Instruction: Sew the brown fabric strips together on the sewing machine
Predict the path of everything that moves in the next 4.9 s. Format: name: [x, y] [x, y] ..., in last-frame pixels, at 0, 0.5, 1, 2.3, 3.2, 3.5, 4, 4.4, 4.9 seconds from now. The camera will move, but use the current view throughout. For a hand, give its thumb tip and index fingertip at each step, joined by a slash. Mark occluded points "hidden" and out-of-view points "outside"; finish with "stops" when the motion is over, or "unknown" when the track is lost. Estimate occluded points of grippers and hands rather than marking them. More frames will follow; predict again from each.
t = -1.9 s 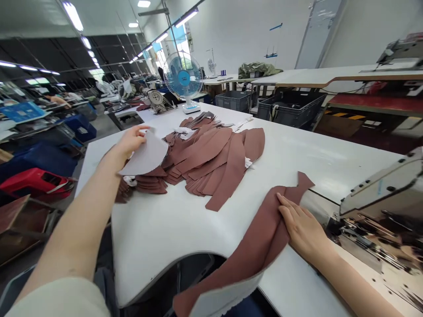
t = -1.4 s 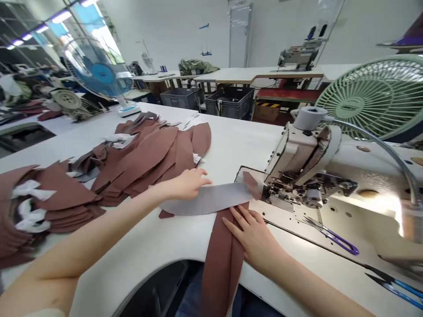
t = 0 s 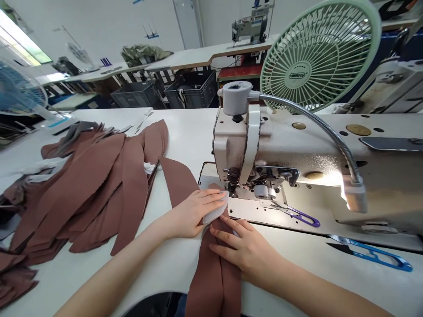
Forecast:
seamed brown fabric strip: [216, 277] [215, 280] [220, 277] [217, 278] [219, 280] [217, 280] [216, 276] [217, 273] [211, 265]
left hand: [205, 220]/[228, 205] [203, 216]/[228, 205] [207, 212]/[231, 202] [212, 208]/[230, 207] [214, 208]/[233, 201] [215, 208]/[233, 202] [216, 207]/[232, 200] [218, 205]/[229, 204] [219, 201]/[222, 205]
right hand: [229, 257]/[209, 246] [228, 257]/[210, 247] [232, 251]/[215, 242] [228, 253]/[215, 239] [231, 248]/[216, 235] [229, 249]/[216, 235] [230, 248]/[216, 232] [231, 244]/[217, 229] [228, 234]/[215, 217]

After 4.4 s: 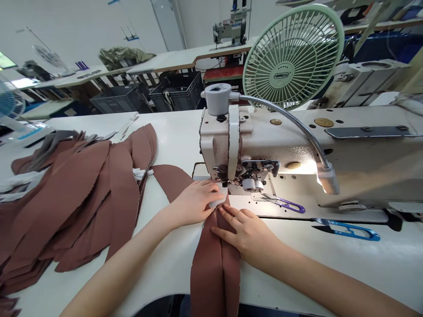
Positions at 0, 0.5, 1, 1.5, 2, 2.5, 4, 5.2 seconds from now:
seamed brown fabric strip: [215, 269] [209, 262] [211, 259] [209, 255] [207, 254] [202, 252] [212, 236] [214, 221]
wide curved brown fabric panel: [177, 182] [178, 188] [176, 193] [179, 191] [181, 195] [212, 189] [207, 186] [197, 174]
left hand: [211, 204]/[222, 202] [212, 200]/[215, 204] [214, 204]/[216, 209] [217, 202]/[217, 211] [219, 200]/[219, 209] [217, 206]/[218, 214] [211, 205]/[219, 207] [217, 194]/[219, 202]
right hand: [227, 239]/[212, 227] [223, 230]/[210, 215] [220, 238]/[212, 217] [222, 234]/[215, 216] [221, 231]/[215, 216] [220, 238]/[214, 223] [225, 236]/[222, 232] [223, 226]/[212, 208]

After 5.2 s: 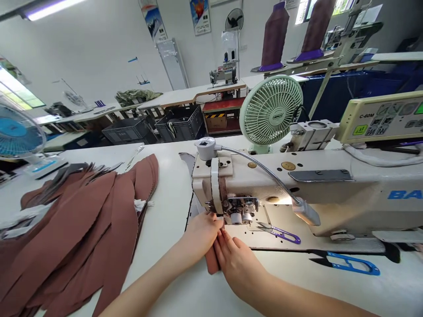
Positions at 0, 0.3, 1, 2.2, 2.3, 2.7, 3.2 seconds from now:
seamed brown fabric strip: [212, 255] [213, 253] [208, 246] [196, 171] stops
wide curved brown fabric panel: [196, 204] [193, 186] [190, 178] stops
left hand: [214, 226]/[216, 234] [215, 224]/[217, 232] [212, 233]/[213, 238] [211, 215]/[210, 226] [212, 213]/[210, 225] [212, 215]/[214, 224] [215, 211]/[218, 210]
right hand: [221, 262]/[211, 241] [223, 251]/[214, 238] [221, 250]/[212, 242] [210, 256]/[210, 231] [210, 256]/[210, 231] [214, 255]/[210, 231] [213, 257]/[203, 245]

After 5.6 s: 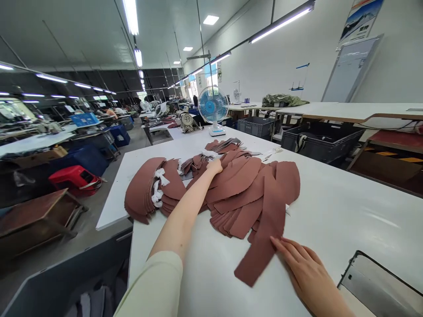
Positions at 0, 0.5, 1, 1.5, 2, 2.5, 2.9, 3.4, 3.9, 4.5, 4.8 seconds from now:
curved brown fabric strip: [271, 225] [290, 270] outside outside outside outside outside outside outside outside outside
narrow gray-backed brown fabric strip: [226, 158] [321, 195] [333, 277] [363, 309] [311, 289] [316, 294] [313, 290] [315, 289] [317, 289] [328, 287] outside
left hand: [230, 162]/[227, 158] [285, 209]/[293, 212] [296, 277]/[324, 274] [355, 311]/[349, 305] outside outside outside outside outside outside outside

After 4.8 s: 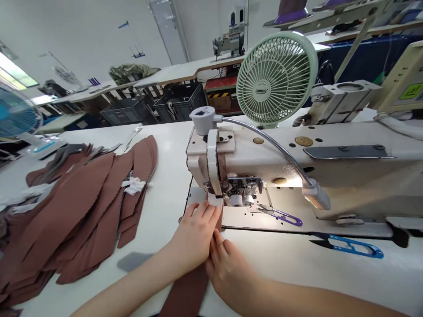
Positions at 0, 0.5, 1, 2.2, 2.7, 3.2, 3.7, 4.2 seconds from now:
curved brown fabric strip: [190, 287] [198, 280] [198, 277] [185, 272] [186, 266] [195, 257] [205, 243] [208, 236]
narrow gray-backed brown fabric strip: [213, 201] [183, 279] [183, 275] [217, 205] [217, 202] [217, 201] [197, 190] [197, 191]
left hand: [211, 225]/[220, 213] [210, 232]/[222, 217] [211, 230]/[221, 217] [206, 225]/[214, 224] [209, 217]/[213, 218] [208, 218]/[213, 218] [209, 212]/[213, 217] [211, 211]/[214, 216]
right hand: [207, 264]/[202, 247] [208, 264]/[204, 249] [210, 259]/[207, 244] [198, 265]/[196, 246] [199, 257]/[195, 246] [204, 258]/[200, 241] [215, 247]/[207, 232] [217, 242]/[209, 229]

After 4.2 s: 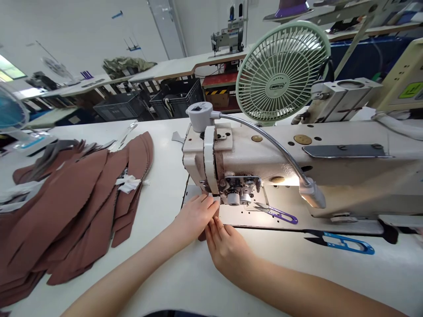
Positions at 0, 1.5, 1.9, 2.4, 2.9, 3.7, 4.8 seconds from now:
curved brown fabric strip: [204, 234] [190, 152] [191, 156] [191, 158] [179, 188] [150, 260] [165, 287]
narrow gray-backed brown fabric strip: [193, 189] [189, 140] [193, 145] [195, 149] [185, 185] [161, 273] [180, 278]
wide curved brown fabric panel: hidden hidden hidden hidden hidden outside [71, 245]
left hand: [207, 210]/[210, 214] [212, 197]/[216, 202] stops
right hand: [213, 240]/[205, 227] [205, 228]/[205, 209] [206, 227]/[205, 206] [208, 226]/[204, 208] [207, 229]/[194, 215] [183, 215]/[170, 219] [192, 230]/[173, 220]

